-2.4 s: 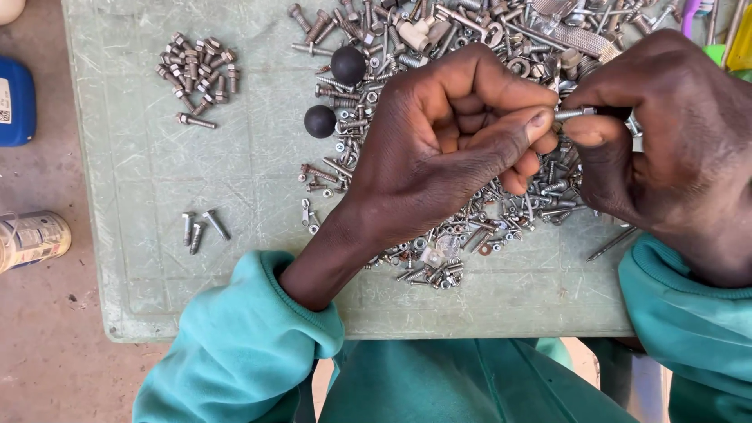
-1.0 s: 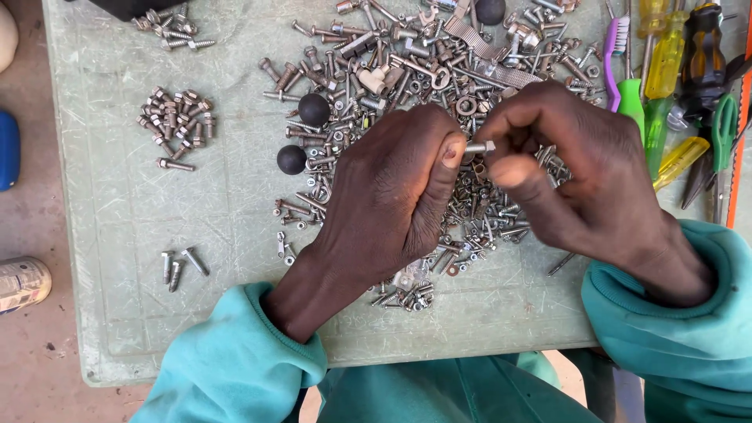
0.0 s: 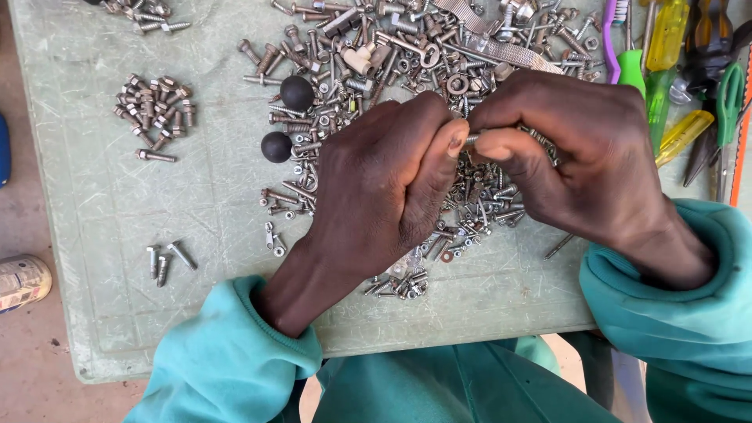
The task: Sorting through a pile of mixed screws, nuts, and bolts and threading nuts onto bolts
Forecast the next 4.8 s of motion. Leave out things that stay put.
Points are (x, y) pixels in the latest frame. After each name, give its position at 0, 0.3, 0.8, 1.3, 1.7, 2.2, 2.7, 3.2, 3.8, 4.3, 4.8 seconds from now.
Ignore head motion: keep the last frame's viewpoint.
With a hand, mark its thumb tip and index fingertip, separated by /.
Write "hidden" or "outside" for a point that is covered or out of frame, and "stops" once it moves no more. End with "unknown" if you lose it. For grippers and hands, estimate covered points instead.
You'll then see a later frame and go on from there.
silver hex-head bolt: (470, 140) (457, 130) (454, 126) (451, 121) (451, 116) (436, 113) (416, 79) (414, 81) (434, 96) (470, 102) (485, 111)
small steel hex nut: hidden hidden hidden hidden (467, 115) hidden hidden hidden (487, 98) (500, 93) (506, 107)
left hand: (454, 134)/(442, 158) (444, 110)/(428, 165) (466, 123)/(436, 142) (436, 100)/(427, 134) (439, 102)/(413, 135) (423, 97)/(396, 133) (394, 73)/(382, 110) (391, 71)/(398, 85) (418, 100)/(422, 84) (454, 114)/(450, 104) (456, 129)/(456, 118)
right hand: (476, 140)/(475, 138) (471, 143)/(474, 126) (463, 140)/(451, 147) (469, 131)/(460, 103) (481, 131)/(468, 64) (505, 100)/(491, 90) (452, 164)/(449, 160) (454, 157)/(438, 149) (484, 111)/(489, 100) (504, 110)/(501, 74) (501, 123)/(510, 86)

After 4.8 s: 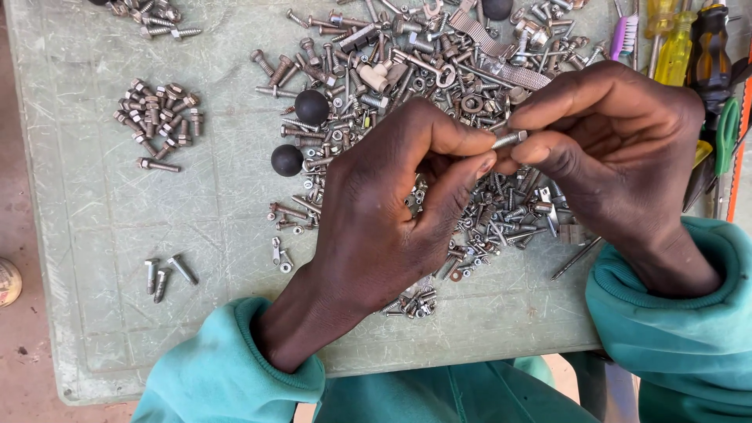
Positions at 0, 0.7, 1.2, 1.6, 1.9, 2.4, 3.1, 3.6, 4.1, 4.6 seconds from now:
silver hex-head bolt: (504, 141) (503, 140) (504, 153) (497, 151) (498, 159) (501, 161) (509, 164) (505, 169) (501, 168) (505, 162)
small steel hex nut: (521, 136) (516, 135) (515, 150) hidden hidden hidden (524, 160) (516, 166) (509, 172) (516, 160)
left hand: (478, 159)/(479, 150) (483, 156)/(484, 144) (487, 165)/(485, 159) (490, 165)/(482, 124) (497, 169)/(493, 151) (495, 171)/(481, 176) (497, 174)/(481, 178) (499, 180)/(482, 181) (495, 175)/(477, 182) (492, 172)/(479, 173)
right hand: (517, 152)/(525, 115) (667, 99)/(520, 128) (627, 112)/(498, 149) (509, 165)/(512, 132) (526, 168)/(512, 145) (510, 162)/(507, 153) (570, 140)/(503, 157) (527, 165)/(517, 172) (524, 132)/(505, 168) (566, 160)/(507, 157)

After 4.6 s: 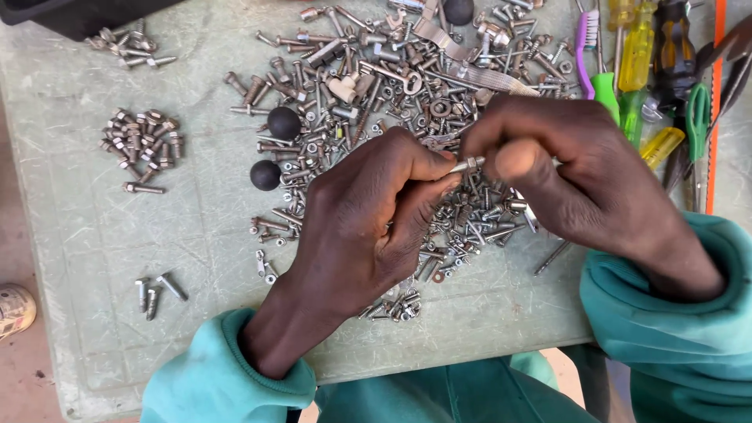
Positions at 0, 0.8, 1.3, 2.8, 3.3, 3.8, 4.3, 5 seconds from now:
silver hex-head bolt: (461, 167) (461, 163) (462, 157) (468, 172) (475, 143) (475, 147) stops
small steel hex nut: (472, 165) (466, 161) (462, 157) (472, 171) (474, 143) (470, 148) stops
left hand: (450, 178)/(437, 179) (447, 176)/(440, 174) (442, 176)/(439, 160) (399, 115)/(438, 187) (448, 158)/(439, 151) (450, 163)/(434, 161) (447, 164)/(439, 153) (447, 168)/(443, 160)
right hand: (511, 162)/(471, 161) (514, 166)/(495, 208) (466, 189)/(467, 185) (489, 171)/(490, 154) (486, 162)/(496, 115) (472, 157)/(516, 187) (458, 173)/(467, 129) (473, 156)/(471, 151)

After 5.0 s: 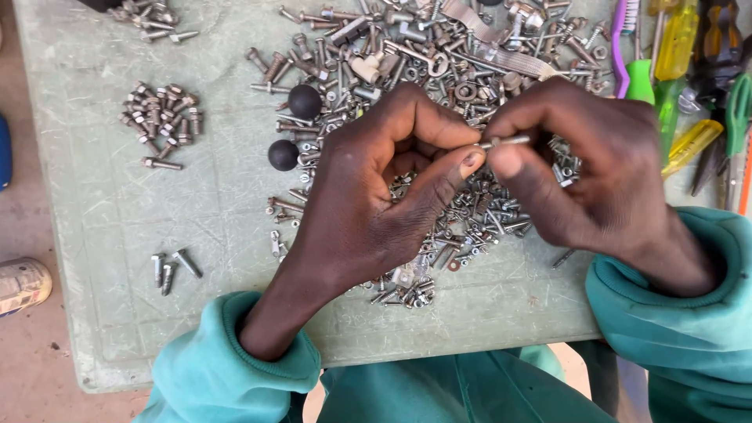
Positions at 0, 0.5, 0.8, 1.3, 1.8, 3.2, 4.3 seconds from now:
silver hex-head bolt: (503, 142) (497, 133) (476, 166) (481, 160) (481, 144) (481, 158) (467, 171)
small steel hex nut: (495, 142) (489, 135) (478, 166) (484, 160) hidden (477, 158) hidden
left hand: (476, 158)/(471, 150) (473, 150)/(468, 133) (437, 133)/(444, 103) (483, 209)/(482, 128) (458, 187)/(473, 160) (482, 172)/(487, 151) (454, 140)/(423, 223)
right hand: (501, 147)/(497, 142) (508, 135)/(507, 127) (494, 173)/(496, 167) (507, 167)/(502, 162) (524, 154)/(507, 142) (500, 172)/(517, 172) (476, 201)/(475, 165)

